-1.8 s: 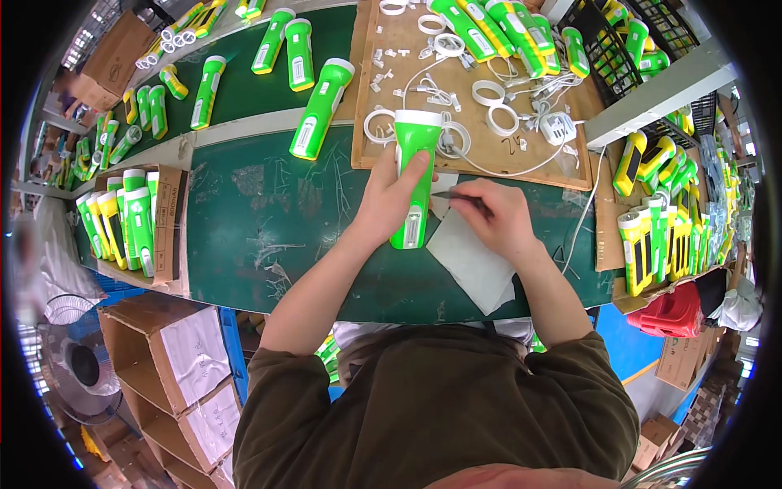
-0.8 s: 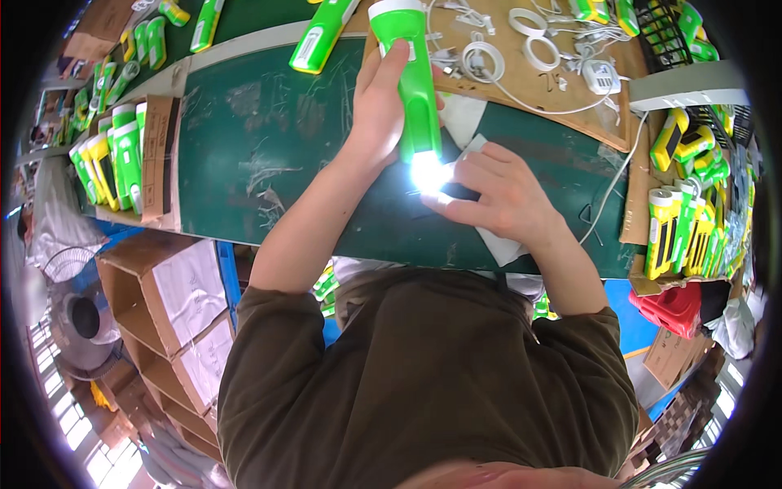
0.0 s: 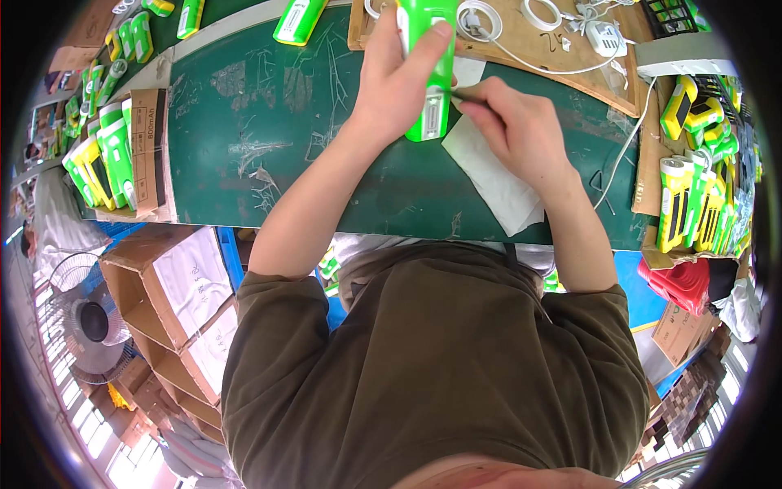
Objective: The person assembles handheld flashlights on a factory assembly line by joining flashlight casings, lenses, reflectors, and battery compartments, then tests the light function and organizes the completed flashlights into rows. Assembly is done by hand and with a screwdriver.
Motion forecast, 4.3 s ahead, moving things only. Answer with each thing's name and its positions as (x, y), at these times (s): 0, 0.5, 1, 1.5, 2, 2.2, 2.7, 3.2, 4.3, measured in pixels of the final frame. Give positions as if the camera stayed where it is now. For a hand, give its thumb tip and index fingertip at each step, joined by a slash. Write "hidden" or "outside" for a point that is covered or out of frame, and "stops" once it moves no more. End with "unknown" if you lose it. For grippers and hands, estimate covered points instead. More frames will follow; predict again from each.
green and yellow flashlight: (429, 61) (418, 77) (432, 64) (422, 52) (419, 56) (423, 50) outside hidden hidden
green and yellow flashlight: (301, 17) (301, 17) (301, 17) (301, 17) (301, 17) (301, 17) outside outside (414, 62)
thin black rectangular card: (469, 98) (461, 184) (478, 71) (492, 81) (476, 101) (483, 98) (539, 73) (590, 54) (519, 94)
left hand: (438, 23)/(440, 8) (415, 5)/(431, 1) (443, 32)/(443, 13) (414, 15)/(436, 20) (405, 15)/(440, 44) (405, 9)/(447, 36) (329, 20)/(289, 4) outside (404, 18)/(439, 52)
right hand: (463, 110)/(470, 95) (472, 167)/(464, 163) (435, 111)/(468, 73) (441, 104)/(471, 89) (433, 122)/(458, 107) (439, 114)/(462, 101) outside (547, 30)/(569, 23) (502, 97)/(510, 84)

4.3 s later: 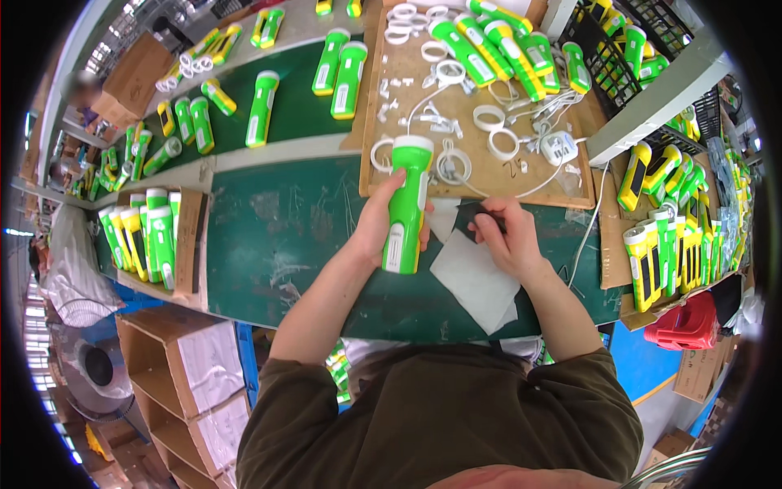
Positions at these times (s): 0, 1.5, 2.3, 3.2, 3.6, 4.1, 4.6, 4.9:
green and yellow flashlight: (407, 204) (399, 216) (422, 202) (438, 220) (417, 202) (479, 181) (707, 219) (703, 186)
green and yellow flashlight: (348, 79) (348, 79) (348, 79) (348, 79) (348, 79) (348, 79) (348, 68) (349, 61)
thin black rectangular card: (486, 220) (438, 286) (507, 196) (489, 210) (498, 197) hidden hidden hidden
white charging cable: (519, 196) (519, 196) (541, 184) (537, 188) (544, 184) (525, 206) stops
left hand: (398, 170)/(425, 194) (369, 156)/(408, 178) (401, 166)/(434, 173) (431, 194)/(431, 177) (402, 173)/(405, 165) (444, 160)/(433, 139) (358, 84)/(327, 80) (339, 68)/(344, 73)
right hand: (473, 225)/(479, 213) (439, 285)/(424, 288) (478, 189)/(488, 179) (467, 210)/(484, 206) (482, 201)/(492, 189) (461, 246)/(485, 215) (696, 236)/(696, 254) (684, 198)/(691, 198)

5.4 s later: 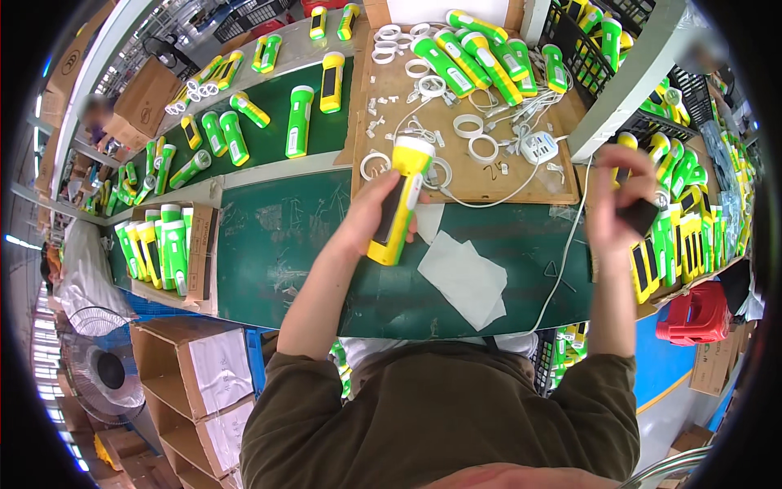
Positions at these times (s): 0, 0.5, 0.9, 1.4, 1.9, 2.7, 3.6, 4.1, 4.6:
green and yellow flashlight: (400, 200) (409, 216) (411, 221) (410, 219) (408, 201) (396, 208) (414, 215) (398, 215) (402, 209)
thin black rectangular card: (637, 215) (500, 213) (498, 202) (482, 207) (442, 231) (435, 271) (445, 221) (487, 192) (488, 208)
white charging cable: (491, 203) (529, 191) (523, 197) (523, 197) (523, 197) (523, 197) (523, 197) (539, 185) (536, 182)
left hand: (394, 168)/(422, 186) (396, 178)/(435, 190) (401, 177)/(434, 194) (402, 180)/(432, 203) (411, 174)/(417, 158) (374, 168)/(399, 169) (391, 182)/(423, 178) (376, 171)/(433, 169) (375, 170)/(423, 169)
right hand: (603, 165)/(618, 182) (470, 206)/(490, 213) (469, 214)/(485, 200) (469, 215)/(481, 192) (437, 235)/(439, 225) (436, 279)/(418, 281) (419, 244)/(433, 205) (458, 195)/(474, 189) (463, 187)/(487, 198)

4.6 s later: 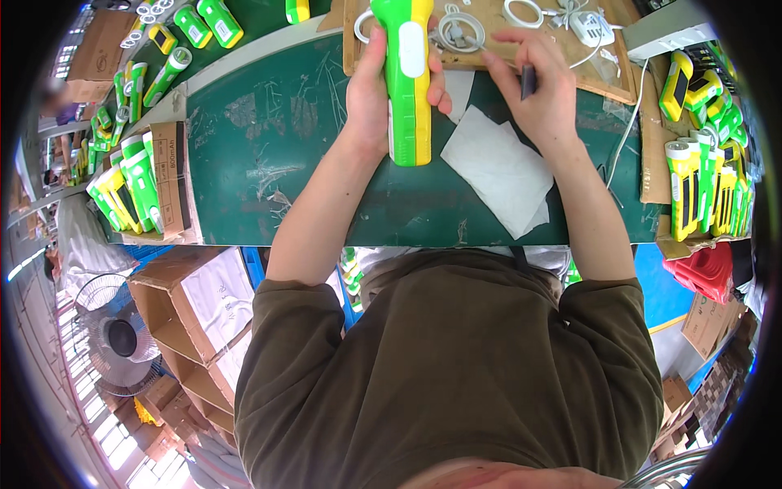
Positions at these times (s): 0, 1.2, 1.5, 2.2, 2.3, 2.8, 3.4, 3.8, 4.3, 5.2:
green and yellow flashlight: (408, 76) (584, 109) (662, 304) hidden hidden hidden hidden hidden hidden hidden
green and yellow flashlight: (297, 10) (297, 10) (297, 10) outside outside (381, 21) (425, 79) (434, 81) (406, 81) (420, 83)
thin black rectangular card: (528, 81) (654, 158) (662, 323) (655, 302) (654, 298) (640, 263) (501, 101) (466, 117) (462, 179) (548, 60)
white charging cable: (580, 62) hidden hidden (547, 70) (547, 70) (547, 70) (547, 70) (547, 70) (547, 70) (578, 57)
left hand: (365, 29)/(433, 26) (356, 32)/(397, 26) (384, 37)/(404, 34) outside outside/(277, 2) outside/(393, 4) (405, 39)/(439, 56) (412, 43)/(432, 49) (366, 33)/(426, 55) (414, 40)/(438, 47)
right hand: (492, 51)/(527, 67) (626, 199)/(621, 138) (642, 329)/(646, 294) (588, 236)/(586, 246) (586, 238)/(585, 251) (629, 185)/(646, 221) (483, 105)/(489, 88) (460, 123)/(466, 114) (464, 186)/(450, 188) (506, 52)/(517, 54)

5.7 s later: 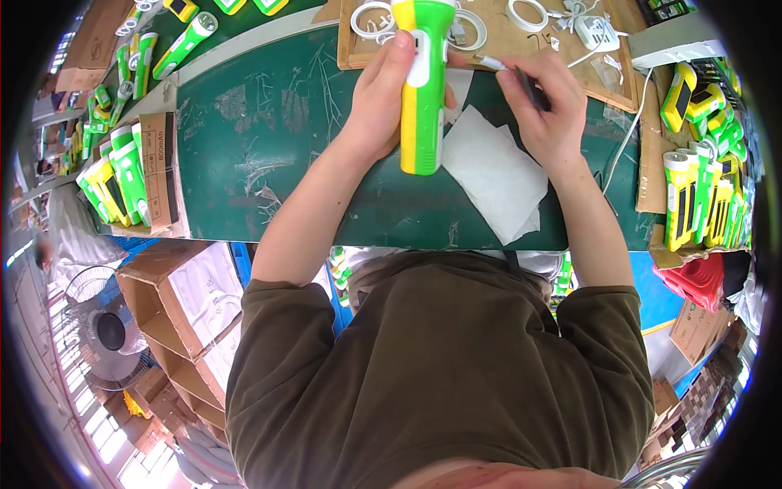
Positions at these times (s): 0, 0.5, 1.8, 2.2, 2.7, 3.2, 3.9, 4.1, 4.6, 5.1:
green and yellow flashlight: (423, 83) (412, 82) (413, 84) (405, 81) (415, 83) (409, 79) (415, 80) (415, 79) (404, 83) (418, 86)
thin black rectangular card: (532, 89) (515, 93) (509, 99) (505, 89) (534, 78) (516, 90) (470, 111) (455, 115) (462, 167) (514, 96)
white charging cable: (578, 60) (571, 67) (573, 77) (573, 77) (582, 74) (579, 79) (547, 93) (547, 93) (547, 93) (582, 79)
left hand: (389, 32)/(449, 50) (358, 29)/(443, 46) (394, 45)/(437, 38) (350, 25)/(433, 28) (377, 31)/(439, 36) (390, 30)/(430, 39) (416, 41)/(405, 16) (416, 43)/(406, 22) (364, 22)/(413, 35) (420, 37)/(435, 48)
right hand: (497, 78)/(504, 63) (489, 94)/(496, 78) (478, 99)/(496, 83) (480, 92)/(495, 70) (497, 73)/(506, 60) (496, 85)/(493, 68) (455, 121)/(463, 108) (452, 123)/(462, 114) (458, 182)/(437, 175) (490, 92)/(515, 86)

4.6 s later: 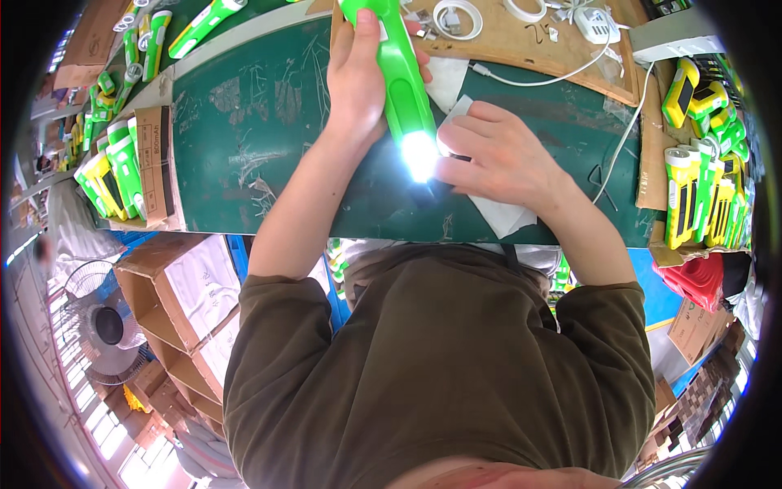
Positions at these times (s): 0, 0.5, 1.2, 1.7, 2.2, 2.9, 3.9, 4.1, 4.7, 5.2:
green and yellow flashlight: (398, 73) (412, 76) (410, 77) (408, 86) (408, 95) (423, 76) (427, 77) (430, 69) (431, 77) (416, 83)
thin black rectangular card: (457, 158) (511, 86) (503, 107) (499, 114) (495, 129) (540, 116) (541, 112) (545, 107) (532, 117) (510, 99)
white charging cable: (546, 83) (581, 70) (580, 78) (578, 69) (574, 75) (567, 66) (569, 62) (579, 65) (566, 60) (567, 79)
left hand: (357, 12)/(408, 25) (414, 26)/(430, 38) (402, 32)/(418, 30) (397, 33)/(444, 65) (399, 43)/(443, 68) (443, 56)/(444, 40) (382, 15)/(445, 27) (397, 22)/(443, 23) (415, 30)/(437, 29) (370, 18)/(442, 50)
right hand: (453, 174)/(431, 166) (487, 83)/(512, 77) (505, 96)/(506, 84) (495, 106)/(499, 91) (491, 115)/(496, 103) (493, 85)/(532, 101) (481, 78)/(530, 97) (486, 75)/(533, 95) (474, 89)/(521, 98) (453, 104)/(493, 96)

